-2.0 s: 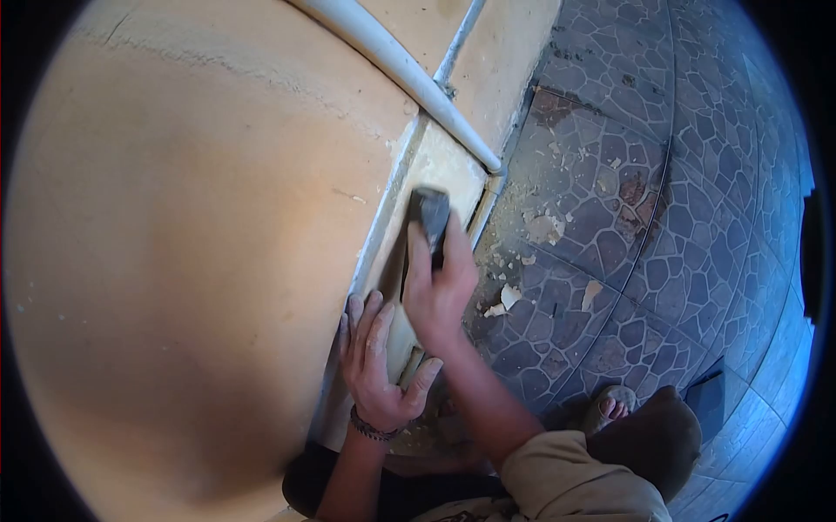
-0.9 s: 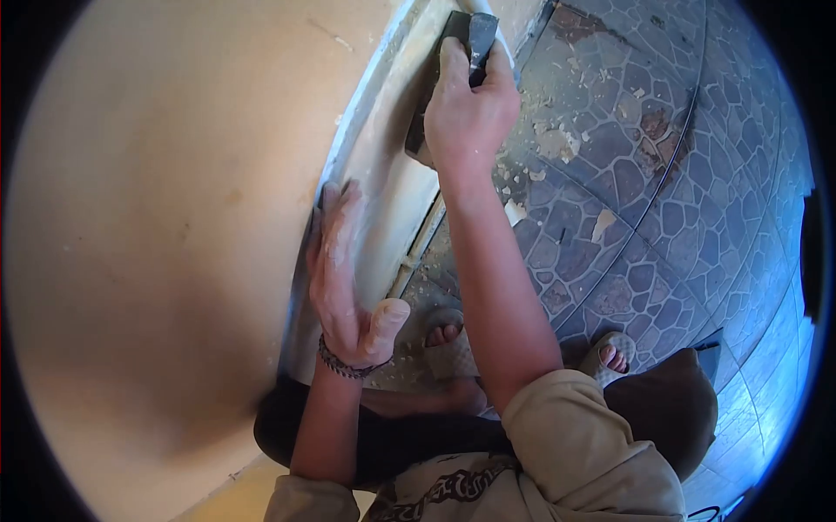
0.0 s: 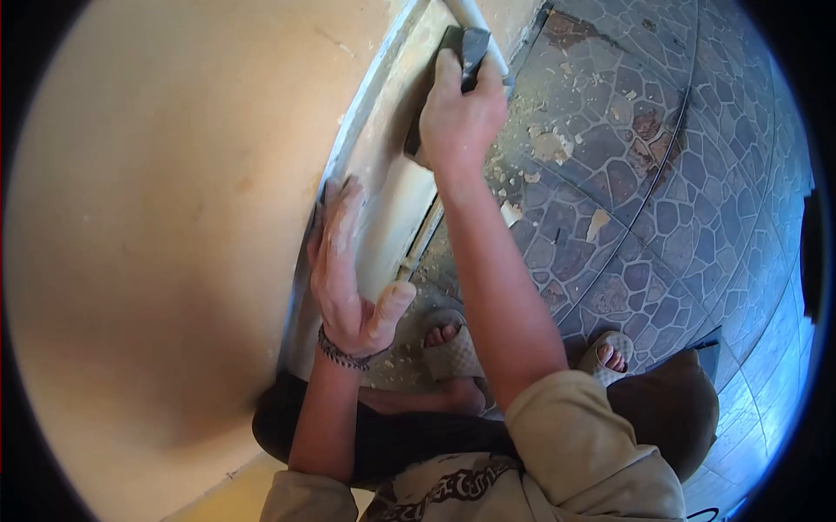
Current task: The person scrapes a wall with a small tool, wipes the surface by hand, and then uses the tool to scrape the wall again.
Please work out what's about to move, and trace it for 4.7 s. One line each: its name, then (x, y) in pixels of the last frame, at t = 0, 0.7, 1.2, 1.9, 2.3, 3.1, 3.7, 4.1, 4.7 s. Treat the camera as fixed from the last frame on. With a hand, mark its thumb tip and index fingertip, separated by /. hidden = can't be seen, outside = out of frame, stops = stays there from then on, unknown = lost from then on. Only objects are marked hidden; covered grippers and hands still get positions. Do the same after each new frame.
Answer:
dark gray sandpaper block: (451, 81) (430, 82) (446, 71) (447, 67) (442, 68) (391, 116) (386, 94) (386, 90) (398, 89)
right hand: (447, 55)/(460, 53) (425, 64)/(441, 58) (440, 52)/(452, 50) (433, 59)/(458, 41) (422, 63)/(456, 37) (378, 138)/(415, 75) (378, 117)/(420, 59) (385, 111)/(422, 63) (389, 103)/(422, 62)

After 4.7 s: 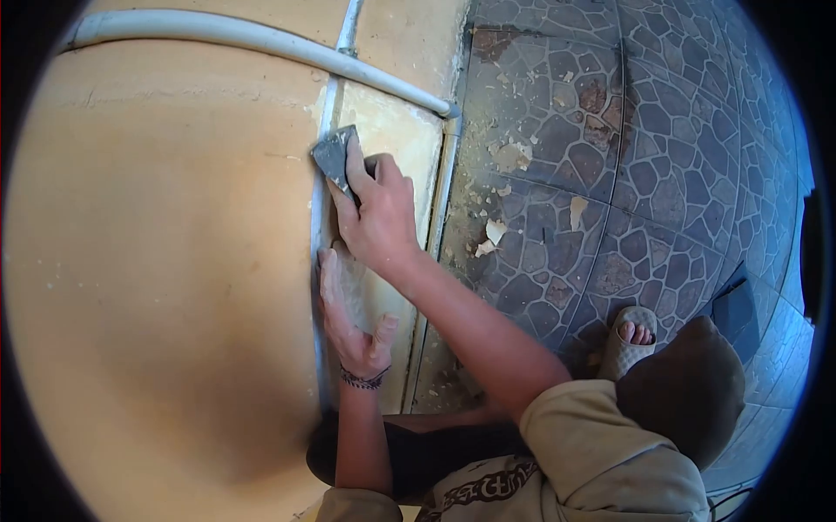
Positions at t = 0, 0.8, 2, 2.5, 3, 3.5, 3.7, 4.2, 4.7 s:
dark gray sandpaper block: (342, 168) (358, 136) (357, 140) (343, 159) (458, 194) (497, 181) (480, 195) (465, 237) (476, 232)
left hand: (394, 313)/(325, 255) (394, 319)/(324, 258) (390, 320)/(326, 259) (389, 317)/(323, 255) (408, 270)/(388, 233) (419, 213)/(391, 170) (444, 212)/(402, 178) (411, 189)/(401, 178) (409, 196)/(399, 190)
right hand: (339, 181)/(353, 141) (351, 150)/(373, 116) (350, 150)/(362, 116) (335, 175)/(343, 147) (472, 161)/(436, 164) (500, 144)/(477, 125) (481, 165)/(467, 130) (455, 204)/(442, 169) (469, 200)/(459, 165)

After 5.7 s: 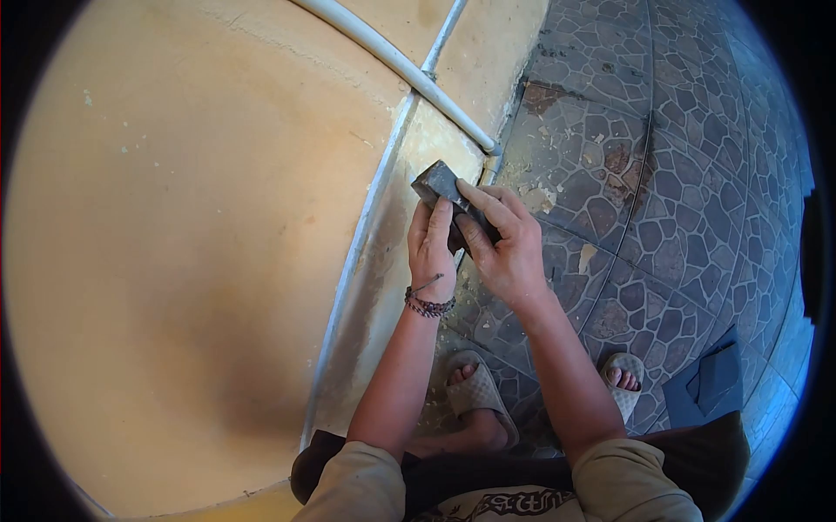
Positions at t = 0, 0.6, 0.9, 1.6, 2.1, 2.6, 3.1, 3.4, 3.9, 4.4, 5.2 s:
dark gray sandpaper block: (453, 207) (451, 217) (437, 216) (451, 220) (425, 176) (417, 168) (416, 168) (421, 161) (408, 181) (415, 164) (423, 154)
left hand: (437, 198)/(451, 186) (446, 209)/(448, 208) (446, 207)/(437, 206) (439, 204)/(447, 202) (398, 278)/(394, 240) (409, 303)/(393, 253) (406, 305)/(388, 250) stops
right hand: (468, 221)/(464, 185) (446, 234)/(462, 194) (451, 233)/(454, 195) (452, 212)/(459, 180) (427, 152)/(448, 135) (422, 155)/(447, 138) (428, 146)/(447, 135) (432, 135)/(453, 126) (416, 155)/(435, 144) (425, 147)/(444, 140) (433, 127)/(454, 118)

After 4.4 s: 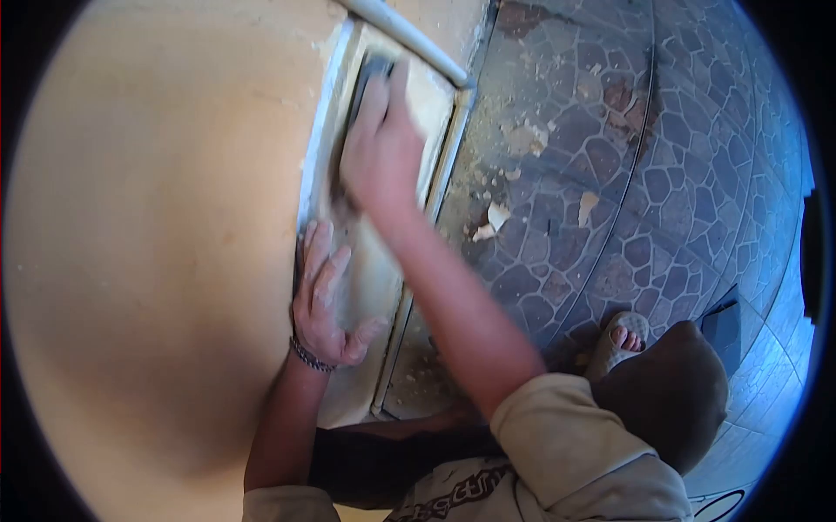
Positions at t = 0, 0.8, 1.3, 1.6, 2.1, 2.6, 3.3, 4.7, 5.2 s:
dark gray sandpaper block: (366, 116) (375, 100) (364, 128) (358, 142) (372, 103) (363, 118) (373, 97) (394, 109) (371, 139)
right hand: (377, 91)/(404, 77) (385, 61)/(416, 46) (372, 97)/(400, 74) (363, 105)/(395, 79) (382, 74)/(404, 60) (370, 92)/(401, 71) (374, 75)/(408, 52) (385, 92)/(396, 114) (363, 127)/(382, 139)

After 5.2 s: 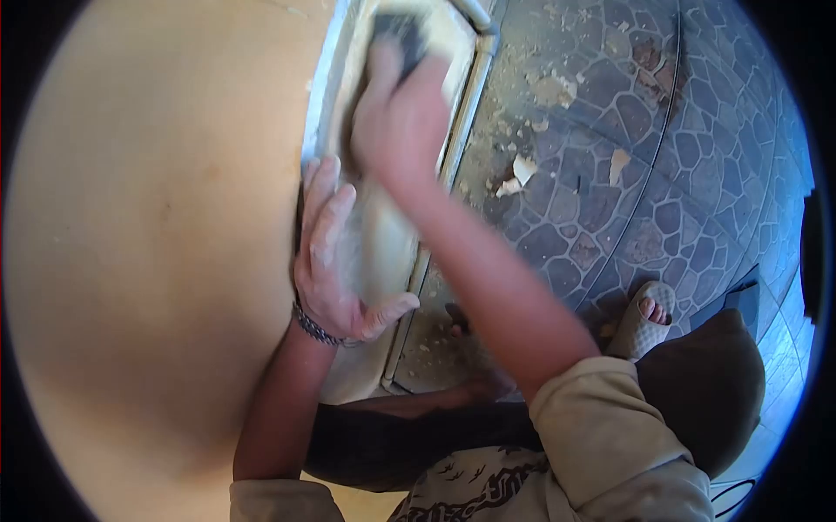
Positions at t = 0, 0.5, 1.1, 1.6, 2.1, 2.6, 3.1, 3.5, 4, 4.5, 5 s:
dark gray sandpaper block: (392, 65) (393, 67) (422, 10) outside (447, 20) (385, 20) (447, 121) (458, 106) (406, 30) (382, 49) (432, 53)
left hand: (418, 299)/(337, 188) (420, 297)/(333, 186) (420, 287)/(336, 180) (426, 289)/(348, 183) (430, 285)/(354, 180) (429, 287)/(351, 183) (428, 285)/(350, 183) (432, 279)/(359, 180) (427, 291)/(355, 191) (429, 283)/(356, 182) (427, 277)/(355, 180)
right hand: (384, 49)/(404, 68) (374, 61)/(399, 77) (396, 17)/(423, 19) outside (429, 24)/(445, 32) (375, 35)/(400, 27) (446, 89)/(452, 105) (482, 65)/(479, 78) (402, 37)/(417, 25) (390, 63)/(387, 32) (437, 69)/(435, 48)

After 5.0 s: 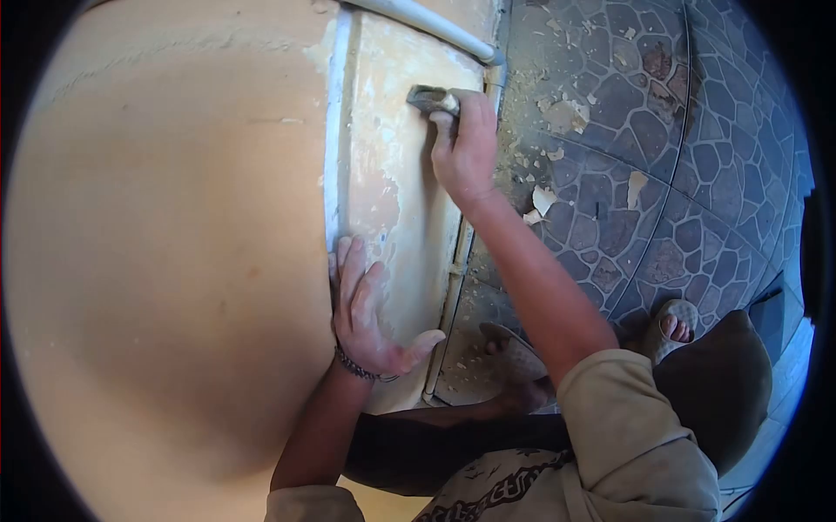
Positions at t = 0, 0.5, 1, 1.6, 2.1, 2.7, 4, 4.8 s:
dark gray sandpaper block: (436, 104) (363, 156) (427, 103) (447, 99) (364, 150) (370, 90) (414, 38) (436, 49)
right hand: (444, 120)/(438, 100) (373, 156)/(346, 141) (428, 121)/(419, 90) (420, 123)/(415, 95) (386, 151)/(365, 136) (382, 99)/(380, 85) (411, 50)/(417, 29) (432, 61)/(440, 38)

